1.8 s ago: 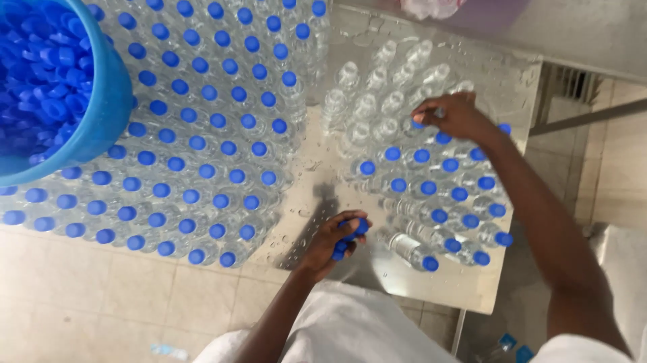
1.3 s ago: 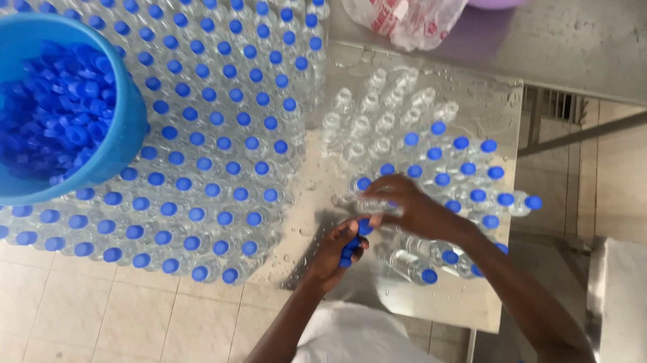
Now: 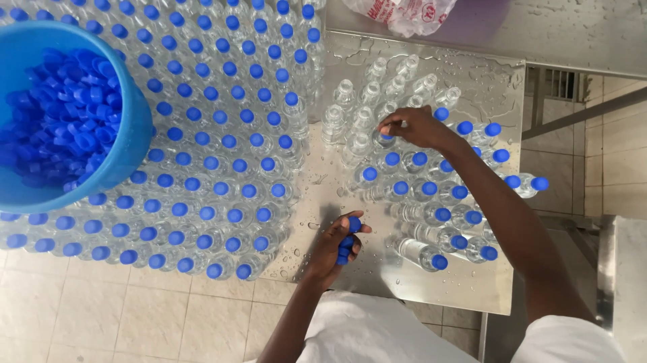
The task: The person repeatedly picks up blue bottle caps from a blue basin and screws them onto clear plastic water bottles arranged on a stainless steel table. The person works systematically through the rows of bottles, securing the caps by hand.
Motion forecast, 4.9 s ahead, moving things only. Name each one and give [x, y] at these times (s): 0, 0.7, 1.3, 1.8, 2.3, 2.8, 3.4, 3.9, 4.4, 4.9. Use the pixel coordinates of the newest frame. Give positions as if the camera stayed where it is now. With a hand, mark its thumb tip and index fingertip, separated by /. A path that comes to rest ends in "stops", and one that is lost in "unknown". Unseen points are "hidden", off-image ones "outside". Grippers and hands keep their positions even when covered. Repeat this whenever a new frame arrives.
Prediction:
handful of blue bottle caps: [347, 242] [352, 242] [326, 252] [332, 249] [340, 245] [334, 250] [330, 235] [326, 217] hidden hidden
blue bottle cap: [354, 224] [373, 197] [452, 89] stops
blue bottle cap: hidden hidden hidden [338, 230] [347, 215] [360, 142] stops
blue bottle cap: hidden hidden hidden hidden hidden hidden hidden [341, 215] [383, 117] [416, 103]
left hand: [346, 218]/[361, 215] [350, 209]/[371, 212] [328, 231]/[334, 227] [331, 225]/[347, 216] [333, 211]/[351, 210] [312, 216]/[339, 220] [330, 225]/[332, 215] [337, 210]/[331, 195] [336, 220]/[334, 201] [331, 222]/[329, 210]
right hand: [381, 129]/[380, 127] [370, 212]/[366, 190] [441, 97]/[444, 81] [449, 88]/[448, 84] [376, 200]/[369, 169] [354, 154]/[354, 137] [356, 137]/[356, 133] [347, 227]/[340, 212] [380, 127]/[379, 111] [414, 99]/[414, 93]

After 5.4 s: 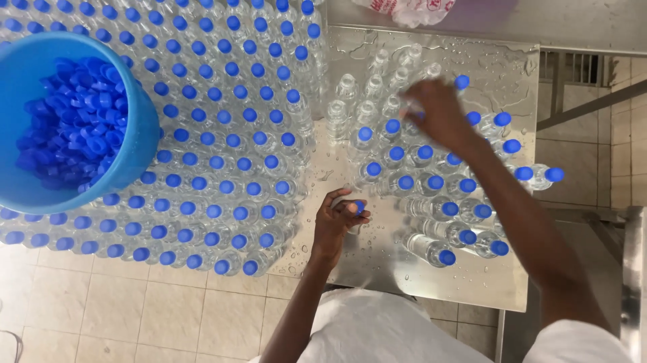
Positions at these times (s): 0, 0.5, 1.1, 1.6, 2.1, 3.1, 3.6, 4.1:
handful of blue bottle caps: hidden hidden hidden hidden [132, 119] [217, 244] [285, 246] [302, 231]
blue bottle cap: [358, 207] [378, 193] [393, 97] stops
blue bottle cap: hidden hidden hidden hidden hidden [222, 211] [367, 107] [364, 103]
left hand: [353, 205]/[349, 192] [369, 204]/[348, 170] [188, 252]/[175, 227] [138, 145]/[94, 106] [139, 127]/[131, 103] [227, 215]/[238, 208] [286, 212]/[306, 214] [305, 202]/[315, 214]
right hand: [404, 116]/[401, 97] [386, 203]/[371, 185] [387, 96]/[398, 90] [389, 98]/[394, 88] [434, 162]/[439, 141] [234, 216]/[231, 187] [363, 111]/[369, 97] [361, 107]/[364, 103]

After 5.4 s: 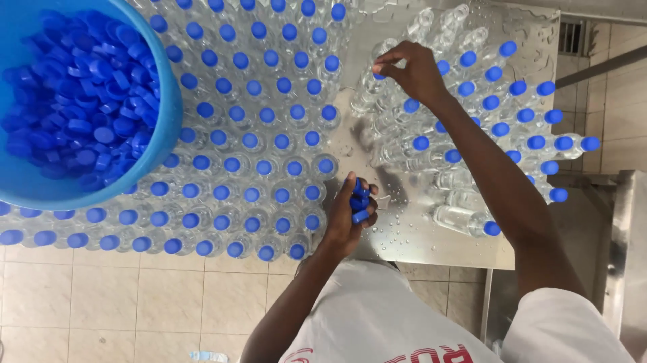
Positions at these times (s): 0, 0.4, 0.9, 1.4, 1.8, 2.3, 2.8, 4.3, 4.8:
handful of blue bottle caps: [359, 203] [351, 200] [354, 200] [349, 211] [347, 218] [350, 208] [360, 207] [336, 223] [376, 225]
blue bottle cap: hidden hidden [349, 176] [392, 40] stops
blue bottle cap: hidden hidden hidden hidden hidden hidden [372, 184] [425, 43] [425, 43]
blue bottle cap: hidden hidden hidden hidden hidden hidden hidden [345, 208] [414, 160]
left hand: [352, 174]/[365, 190] [337, 171]/[356, 188] [331, 163]/[369, 176] [356, 188]/[368, 179] [352, 195]/[363, 188] [351, 182]/[358, 192] [362, 177]/[374, 188] [349, 213]/[348, 201] [395, 209]/[392, 192]
right hand: [371, 67]/[375, 63] [372, 68]/[375, 70] [348, 193]/[343, 170] [385, 54]/[390, 34] [392, 37]/[389, 38] [392, 42]/[388, 35] [368, 202]/[358, 183] [382, 144]/[377, 122] [414, 174]/[404, 150]

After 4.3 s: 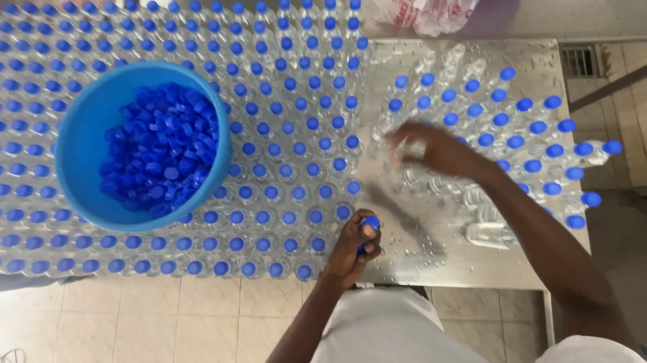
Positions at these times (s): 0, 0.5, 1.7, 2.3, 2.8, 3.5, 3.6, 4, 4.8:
handful of blue bottle caps: [364, 240] [403, 240] [426, 227] hidden hidden hidden hidden hidden hidden
blue bottle cap: [371, 223] [426, 175] [448, 72] stops
blue bottle cap: hidden hidden [430, 204] [459, 92] [478, 68] stops
blue bottle cap: hidden hidden hidden [427, 219] [388, 242] [403, 195] [408, 166] [474, 33] [452, 51]
left hand: [375, 229]/[374, 218] [418, 223]/[415, 208] [416, 198]/[429, 209] [410, 180]/[436, 190] [385, 236]/[388, 221] [410, 197]/[387, 175] [406, 196]/[380, 168] [185, 137]/[172, 121] [164, 128]/[158, 121]
right hand: [399, 164]/[392, 145] [432, 188]/[420, 167] [442, 75]/[443, 61] [458, 101]/[456, 86] [475, 64]/[473, 63] [414, 202]/[397, 191] [419, 170]/[402, 154] [469, 42]/[476, 29] [455, 53]/[450, 46]

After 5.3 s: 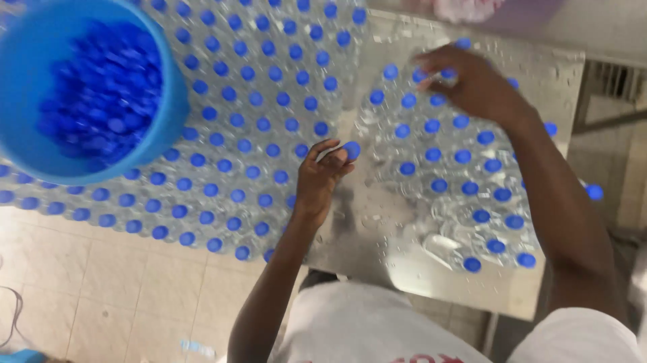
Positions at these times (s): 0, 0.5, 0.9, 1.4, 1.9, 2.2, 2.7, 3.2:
clear water bottle: [371, 113] [371, 113] [371, 113] [371, 113] [364, 129] [359, 137] [344, 271] [364, 298]
blue bottle cap: [377, 97] [377, 97] [377, 97] [377, 97] [371, 100] [369, 107] [356, 274] [396, 297]
blue bottle cap: [351, 151] [423, 53] [430, 50] stops
left hand: [341, 156]/[337, 144] [365, 173]/[365, 162] [348, 227]/[350, 224] [350, 221]/[354, 217] [358, 249]/[363, 242] [349, 258]/[350, 247] [354, 318]/[328, 215] [356, 333]/[376, 264]
right hand: [426, 85]/[416, 67] [418, 62]/[419, 43] [429, 42]/[428, 44] [424, 48]/[425, 45] [368, 109]/[374, 90] [361, 116]/[369, 97] [360, 278]/[344, 241] [393, 285]/[411, 270]

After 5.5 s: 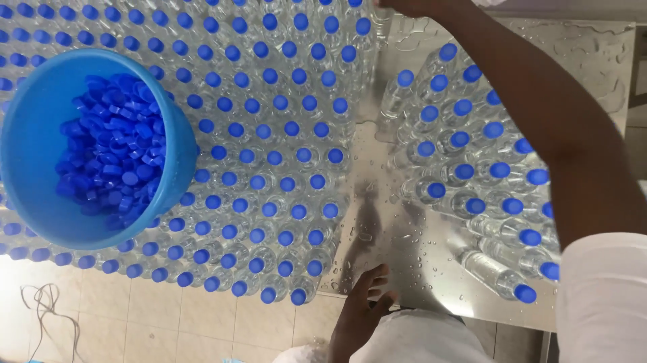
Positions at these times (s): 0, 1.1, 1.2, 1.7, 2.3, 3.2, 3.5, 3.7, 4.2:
clear water bottle: [396, 98] [377, 202] [375, 261] [405, 308] [423, 355] [436, 158] [397, 33] hidden hidden
blue bottle cap: [405, 78] [402, 184] [398, 247] [433, 313] outside [467, 139] [419, 8] hidden hidden
left hand: [393, 293]/[386, 266] [394, 350]/[348, 302] [402, 349]/[350, 271] [410, 357]/[411, 291] outside/[439, 324] [444, 197]/[406, 151] [423, 258]/[391, 216] [407, 289]/[387, 250] [397, 284]/[384, 250]
right hand: [380, 34]/[391, 35] [386, 205]/[387, 176] [386, 269]/[383, 241] [440, 333]/[421, 299] outside [439, 141]/[454, 143] [402, 18]/[427, 20] unknown

